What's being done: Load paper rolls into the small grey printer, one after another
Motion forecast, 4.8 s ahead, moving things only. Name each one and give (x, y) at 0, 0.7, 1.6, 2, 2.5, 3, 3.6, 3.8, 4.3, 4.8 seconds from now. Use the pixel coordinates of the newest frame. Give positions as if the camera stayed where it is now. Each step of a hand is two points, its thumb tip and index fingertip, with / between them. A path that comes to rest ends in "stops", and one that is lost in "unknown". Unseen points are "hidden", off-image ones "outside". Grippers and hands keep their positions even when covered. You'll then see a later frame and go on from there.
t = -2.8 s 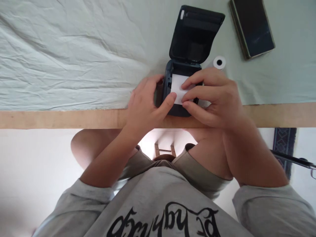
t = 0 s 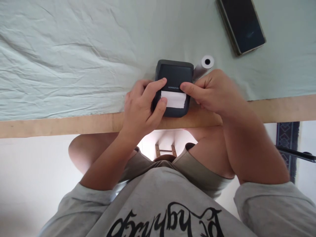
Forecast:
left hand: (166, 99)/(166, 82) (166, 98)/(161, 74) (172, 115)/(156, 79) (173, 119)/(155, 78) (172, 119)/(155, 78) (173, 118)/(156, 80) (170, 117)/(158, 81) (174, 118)/(153, 78) (172, 116)/(158, 79) (173, 116)/(157, 76)
right hand: (177, 86)/(200, 102) (180, 81)/(194, 104) (183, 82)/(194, 104) (182, 82)/(194, 103) (179, 111)/(195, 108) (185, 99)/(198, 106) (178, 104)/(198, 106) (176, 104)/(197, 106) (178, 103)/(195, 105) (178, 101)/(195, 103)

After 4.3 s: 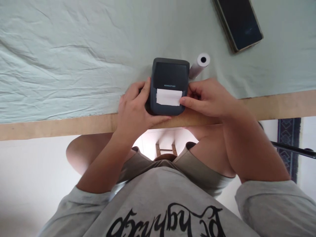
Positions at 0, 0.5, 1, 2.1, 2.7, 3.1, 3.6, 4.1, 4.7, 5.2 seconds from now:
paper roll with wide black core: (169, 97) (169, 97) (169, 97) (169, 97) (169, 97) (169, 97) (169, 97) (169, 97) (169, 97) (166, 82)
left hand: (170, 116)/(156, 79) (171, 115)/(154, 75) (171, 114)/(150, 72) (165, 115)/(156, 74) (170, 119)/(158, 78) (171, 120)/(156, 78) (172, 120)/(158, 80) (170, 113)/(157, 78) (167, 107)/(157, 78) (168, 109)/(155, 80)
right hand: (175, 102)/(193, 103) (175, 100)/(193, 102) (177, 100)/(192, 102) (177, 100)/(192, 102) (178, 99)/(195, 103) (178, 101)/(194, 103) (173, 106)/(189, 103) (180, 91)/(193, 99) (192, 69)/(190, 68) (176, 75)/(166, 75)

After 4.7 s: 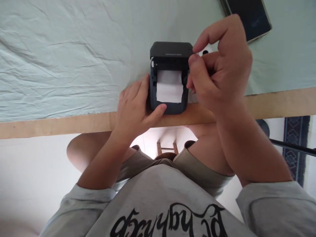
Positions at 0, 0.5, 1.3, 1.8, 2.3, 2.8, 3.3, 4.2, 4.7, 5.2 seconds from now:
paper roll with wide black core: (169, 80) (166, 79) (173, 77) (299, 25) (254, 41) (231, 46) (224, 40) stops
paper roll with narrow core: (205, 53) (205, 53) (205, 53) (205, 53) (205, 53) (205, 53) (199, 59) (200, 72) (199, 74) (188, 57)
left hand: (167, 105)/(155, 74) (167, 106)/(153, 77) (154, 105)/(154, 78) (153, 105)/(155, 77) (154, 106)/(153, 78) (155, 106)/(154, 77) (155, 105)/(155, 77) (156, 105)/(154, 77) (156, 105)/(151, 77) (163, 105)/(155, 77)
right hand: (192, 63)/(189, 62) (175, 71)/(165, 71) (181, 78)/(168, 68) outside (237, 38)/(248, 44) (218, 62)/(228, 34) (203, 74)/(205, 43) (192, 82)/(191, 70) (190, 83)/(191, 71) (190, 76)/(194, 52)

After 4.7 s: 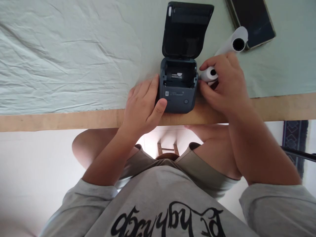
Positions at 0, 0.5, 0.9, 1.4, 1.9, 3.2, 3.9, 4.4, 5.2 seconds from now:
paper roll with narrow core: (208, 74) (204, 57) (183, 62) (179, 75) (177, 84) (179, 88) (179, 96) stops
left hand: (168, 102)/(160, 76) (172, 103)/(163, 76) (173, 104)/(161, 78) (172, 103)/(163, 78) (172, 92)/(163, 78) (173, 95)/(165, 77) (175, 94)/(166, 77) (175, 97)/(173, 69) (175, 95)/(172, 68)
right hand: (197, 84)/(199, 72) (200, 76)/(207, 53) (184, 75)/(185, 68) (186, 77)/(184, 81) (182, 100)/(182, 105) (213, 52)/(212, 25) (180, 78)/(180, 62) (184, 77)/(181, 61) (187, 73)/(191, 53)

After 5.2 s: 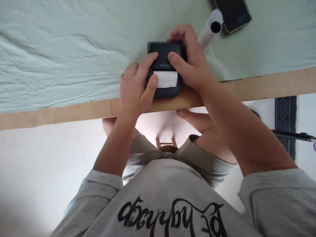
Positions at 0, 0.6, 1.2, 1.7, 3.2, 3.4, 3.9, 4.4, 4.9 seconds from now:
left hand: (159, 73)/(156, 52) (159, 73)/(156, 53) (159, 73)/(155, 53) (159, 74)/(156, 54) (168, 100)/(149, 61) (170, 98)/(149, 61) (168, 100)/(152, 65) (166, 98)/(152, 64) (144, 43)/(148, 41)
right hand: (170, 55)/(171, 35) (170, 51)/(169, 40) (170, 52)/(168, 43) unknown

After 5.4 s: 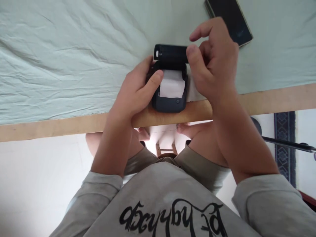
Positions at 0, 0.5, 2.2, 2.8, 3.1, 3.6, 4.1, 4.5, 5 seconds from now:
paper roll with wide black core: (214, 47) (214, 47) (214, 47) (214, 47) (211, 50) (196, 68) (197, 70) (200, 67) (202, 46)
paper roll with narrow core: (172, 80) (171, 77) (252, 48) (234, 43) stops
left hand: (163, 71)/(166, 65) (158, 81)/(160, 69) (157, 71)/(162, 67) (159, 70)/(158, 66) (159, 72)/(160, 67) (157, 68)/(159, 67) (159, 68)/(160, 68) (159, 69)/(160, 67) (153, 75)/(155, 66)
right hand: (190, 46)/(188, 49) (173, 69)/(181, 76) (232, 53)/(246, 51) (219, 57)/(229, 34) (210, 60)/(215, 45) (193, 79)/(191, 66) (194, 81)/(192, 62) (195, 80)/(193, 59) (190, 58)/(198, 25)

